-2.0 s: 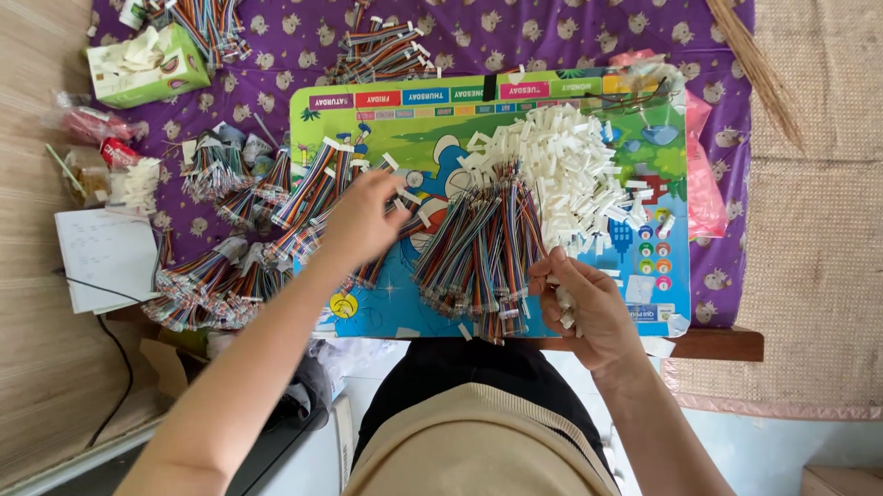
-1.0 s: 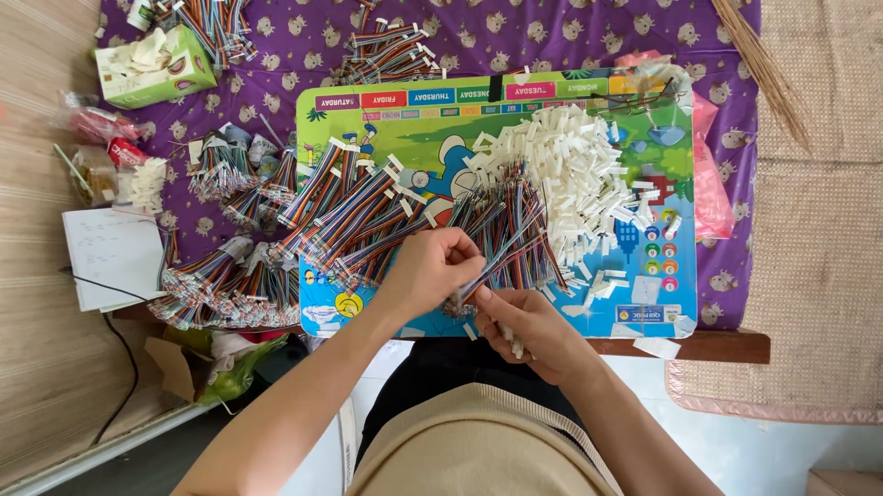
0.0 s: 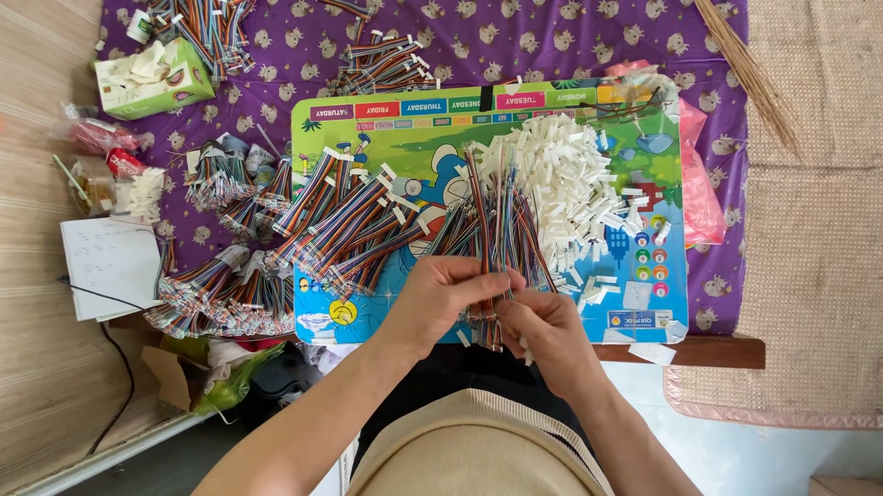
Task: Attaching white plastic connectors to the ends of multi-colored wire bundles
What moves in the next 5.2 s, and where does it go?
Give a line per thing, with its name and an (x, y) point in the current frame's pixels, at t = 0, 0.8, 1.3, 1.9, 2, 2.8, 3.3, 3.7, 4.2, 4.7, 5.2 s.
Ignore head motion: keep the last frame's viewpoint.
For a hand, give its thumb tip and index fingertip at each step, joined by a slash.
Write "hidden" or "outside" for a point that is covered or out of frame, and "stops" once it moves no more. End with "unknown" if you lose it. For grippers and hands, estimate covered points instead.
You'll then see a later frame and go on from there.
multi-colored ribbon wire: (490, 234) (469, 278) (477, 336) (472, 347) (472, 347) (472, 349) (469, 318) (451, 326) (443, 347) (425, 342) (421, 341)
handful of white plastic connectors: (527, 347) (543, 334) (555, 324) (552, 329) (547, 325) (544, 329) (550, 318) (552, 318) (553, 364) (572, 365) (572, 370)
white plastic connector: hidden hidden hidden hidden hidden hidden hidden (524, 274) (504, 316) (514, 333) (510, 334)
left hand: (513, 277)/(520, 273) (484, 215)/(500, 215) (520, 301)/(524, 305) (518, 308)/(524, 307) (522, 314)/(528, 312) (522, 305)/(527, 309) (512, 285)/(523, 286) (502, 297)/(513, 297) (504, 340)/(512, 342) (493, 345)/(499, 348) (489, 344)/(496, 351)
right hand: (496, 307)/(514, 339) (487, 342)/(468, 344) (519, 257)/(536, 309) (539, 260)/(527, 303) (507, 266)/(502, 297) (502, 262)/(496, 292) (542, 248)/(514, 270) (537, 284)/(511, 244) (514, 325)/(501, 313) (523, 337)/(508, 320) (521, 340)/(507, 318)

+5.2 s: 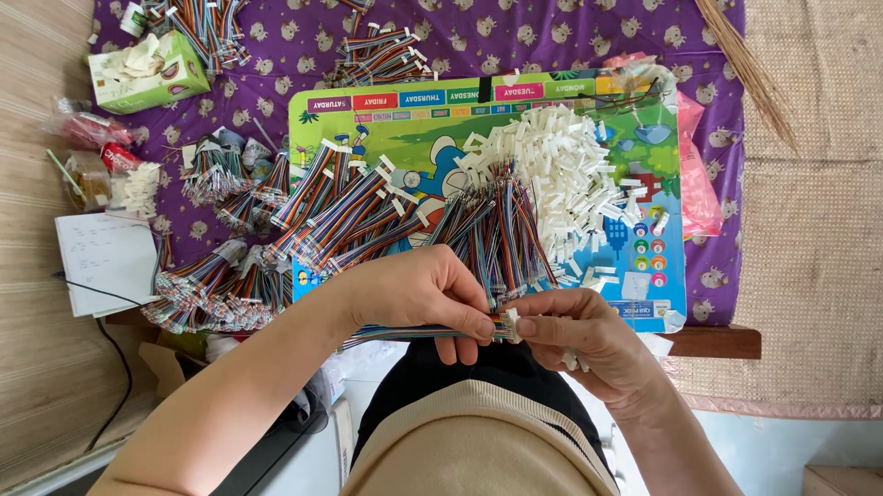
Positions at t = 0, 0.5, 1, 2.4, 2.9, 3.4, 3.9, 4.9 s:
multi-colored ribbon wire: (421, 332) (421, 333) (416, 325) (423, 334) (406, 352) (415, 335) (426, 320) (426, 328)
handful of white plastic connectors: (573, 360) (569, 365) (563, 358) (549, 332) (539, 333) (535, 324) (540, 321) (524, 325)
white plastic connector: (510, 325) (508, 329) (502, 322) (504, 310) (493, 322) (494, 313) (498, 302) (490, 298)
left hand: (490, 334)/(497, 341) (486, 337)/(494, 344) (485, 334)/(490, 342) (499, 324)/(490, 343) (484, 331)/(471, 357) (482, 322)/(455, 350) (478, 310)/(469, 322) (478, 311)/(463, 322)
right hand: (521, 330)/(507, 309) (518, 332)/(505, 314) (514, 330)/(502, 310) (507, 315)/(507, 305) (496, 331)/(494, 322) (494, 322)/(490, 315) (502, 312)/(498, 300) (492, 309)/(489, 300)

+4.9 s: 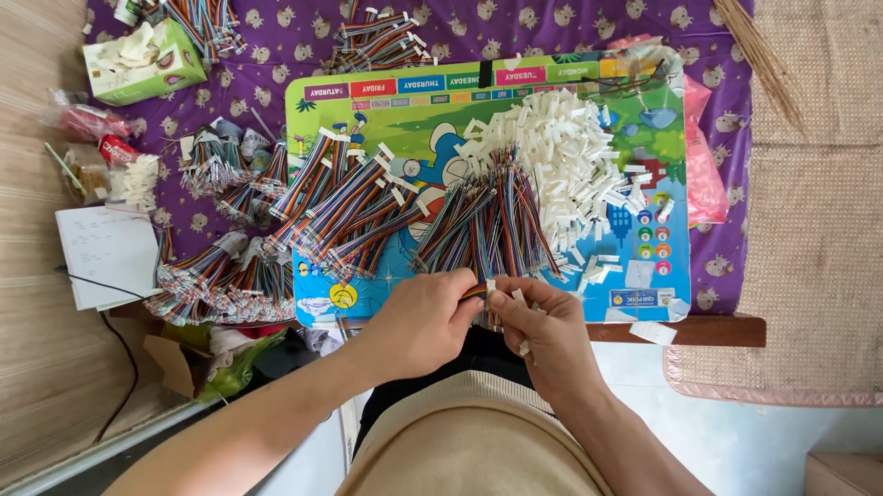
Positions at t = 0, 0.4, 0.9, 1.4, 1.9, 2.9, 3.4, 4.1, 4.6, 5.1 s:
multi-colored ribbon wire: (425, 317) (421, 315) (315, 226) stops
multi-colored ribbon wire: hidden hidden hidden (505, 236) (517, 216) (497, 212) (479, 239) (491, 317) (487, 317) (468, 307)
handful of white plastic connectors: (526, 314) (526, 312) (537, 318) (550, 325) (562, 331) hidden hidden (581, 314) (570, 314) (560, 314)
white plastic connector: (491, 287) (487, 283) (423, 240) (365, 202) stops
left hand: (479, 300)/(464, 312) (475, 300)/(460, 311) (379, 216)/(368, 195) (476, 262)/(484, 258) (534, 245)/(544, 263) (531, 259)/(540, 261) (455, 175)/(476, 167) (529, 286)/(538, 280) (534, 285)/(535, 286) (514, 263)/(529, 264)
right hand: (493, 298)/(491, 289) (492, 294)/(489, 285) (557, 249)/(550, 266) (510, 271)/(522, 271) (521, 284)/(522, 297) (517, 294)/(518, 315) (506, 317)/(521, 351) (538, 241)/(532, 273) (524, 240)/(519, 247) (536, 230)/(521, 245)

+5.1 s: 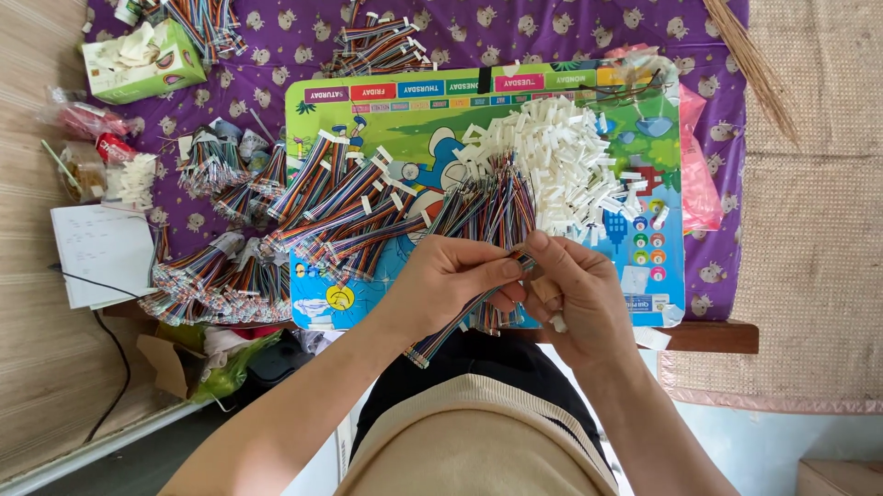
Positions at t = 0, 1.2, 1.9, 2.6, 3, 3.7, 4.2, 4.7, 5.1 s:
multi-colored ribbon wire: (466, 311) (449, 313) (413, 318) (396, 316) (397, 322) (401, 323) (406, 319) (414, 310) (307, 214)
handful of white plastic connectors: (557, 320) (525, 295) (532, 313) (543, 308) (534, 299) (519, 310) (519, 307) (524, 306) (576, 303)
white plastic connector: hidden (495, 264) (501, 285) (493, 305) (488, 300) (480, 303) (483, 303) (488, 295) (417, 241)
left hand: (513, 269)/(527, 269) (505, 292)/(515, 291) (489, 310)/(490, 317) (476, 313)/(481, 322) (473, 315)/(477, 323) (473, 319)/(473, 338) (476, 313)/(468, 341) (473, 299)/(464, 319) (402, 215)/(397, 200)
right hand: (534, 236)/(520, 251) (516, 261)/(509, 258) (515, 289)/(498, 275) (512, 314)/(499, 297) (497, 307)/(492, 294) (480, 314)/(478, 301) (487, 311)/(482, 297) (490, 307)/(489, 297) (569, 251)/(550, 264)

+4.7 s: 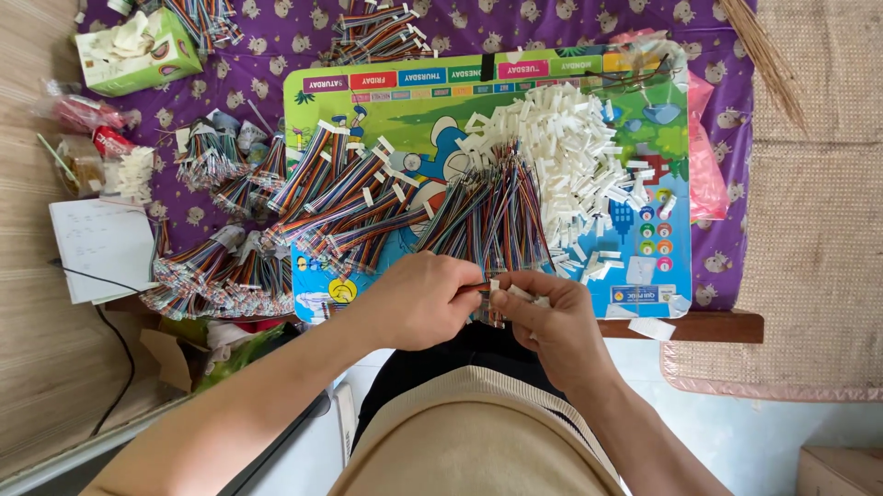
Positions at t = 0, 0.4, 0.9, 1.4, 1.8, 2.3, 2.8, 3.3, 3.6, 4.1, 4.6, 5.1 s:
multi-colored ribbon wire: (421, 303) (309, 205) (293, 178) stops
multi-colored ribbon wire: hidden hidden (497, 231) (521, 226) (522, 216) (506, 237) (492, 301) (482, 318) (481, 308) (481, 305) (474, 314) (445, 303)
handful of white plastic connectors: (528, 298) (581, 293) hidden hidden hidden hidden hidden hidden hidden hidden hidden (550, 277)
white plastic connector: (494, 287) (418, 231) (334, 169) stops
left hand: (477, 290)/(468, 311) (403, 205)/(399, 190) (479, 286)/(480, 280) (491, 252)/(508, 260) (524, 270)/(539, 265) (520, 222)/(533, 234) (552, 246)/(557, 253) (538, 268)/(551, 276) (538, 260)/(548, 269) (533, 254)/(542, 268) (537, 263)/(543, 277) (509, 268)/(517, 275)
right hand: (494, 299)/(493, 288) (574, 241)/(555, 255) (503, 265)/(501, 287) (548, 293)/(541, 306) (516, 302)/(520, 316) (515, 312)/(532, 338) (563, 226)/(540, 245) (547, 229)/(526, 230) (554, 228)/(536, 234) (557, 235)/(538, 234) (530, 229)/(520, 233) (547, 258)/(525, 238)

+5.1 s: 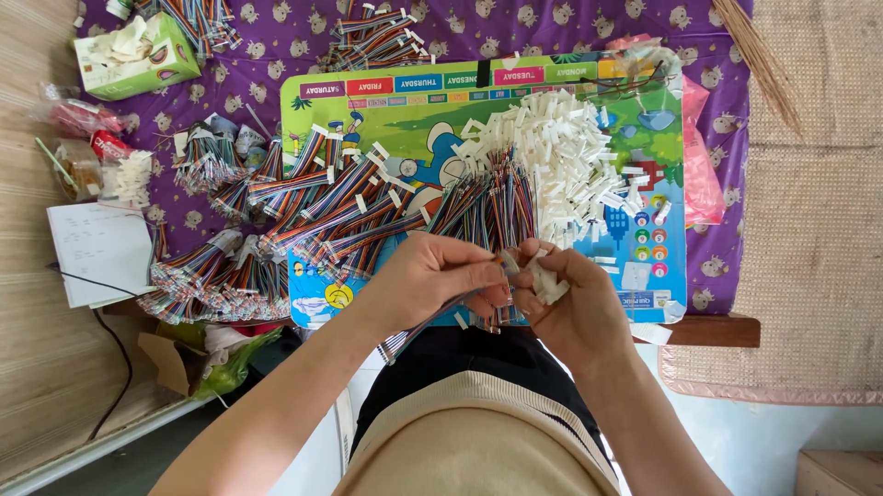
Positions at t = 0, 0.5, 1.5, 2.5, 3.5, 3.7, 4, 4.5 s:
multi-colored ribbon wire: (441, 310) (432, 318) (418, 322) (414, 327) (416, 322) (422, 312) (428, 301) (324, 205)
handful of white plastic connectors: (546, 282) (551, 304) (566, 313) (566, 310) (543, 318) (550, 308) (543, 301) hidden
white plastic connector: hidden hidden (512, 300) (506, 312) (492, 310) (501, 295) (497, 284) hidden
left hand: (505, 275)/(513, 282) (500, 299)/(507, 304) (496, 316)/(501, 325) (488, 321)/(496, 330) (475, 316)/(473, 345) (488, 305)/(478, 338) (475, 293)/(456, 316) (371, 199)/(376, 203)
right hand: (544, 264)/(522, 244) (513, 310)/(510, 285) (525, 308)/(510, 289) (513, 319)/(505, 305) (493, 316)/(489, 303) (500, 308)/(499, 291) (497, 296)/(499, 285) (544, 256)/(532, 264)

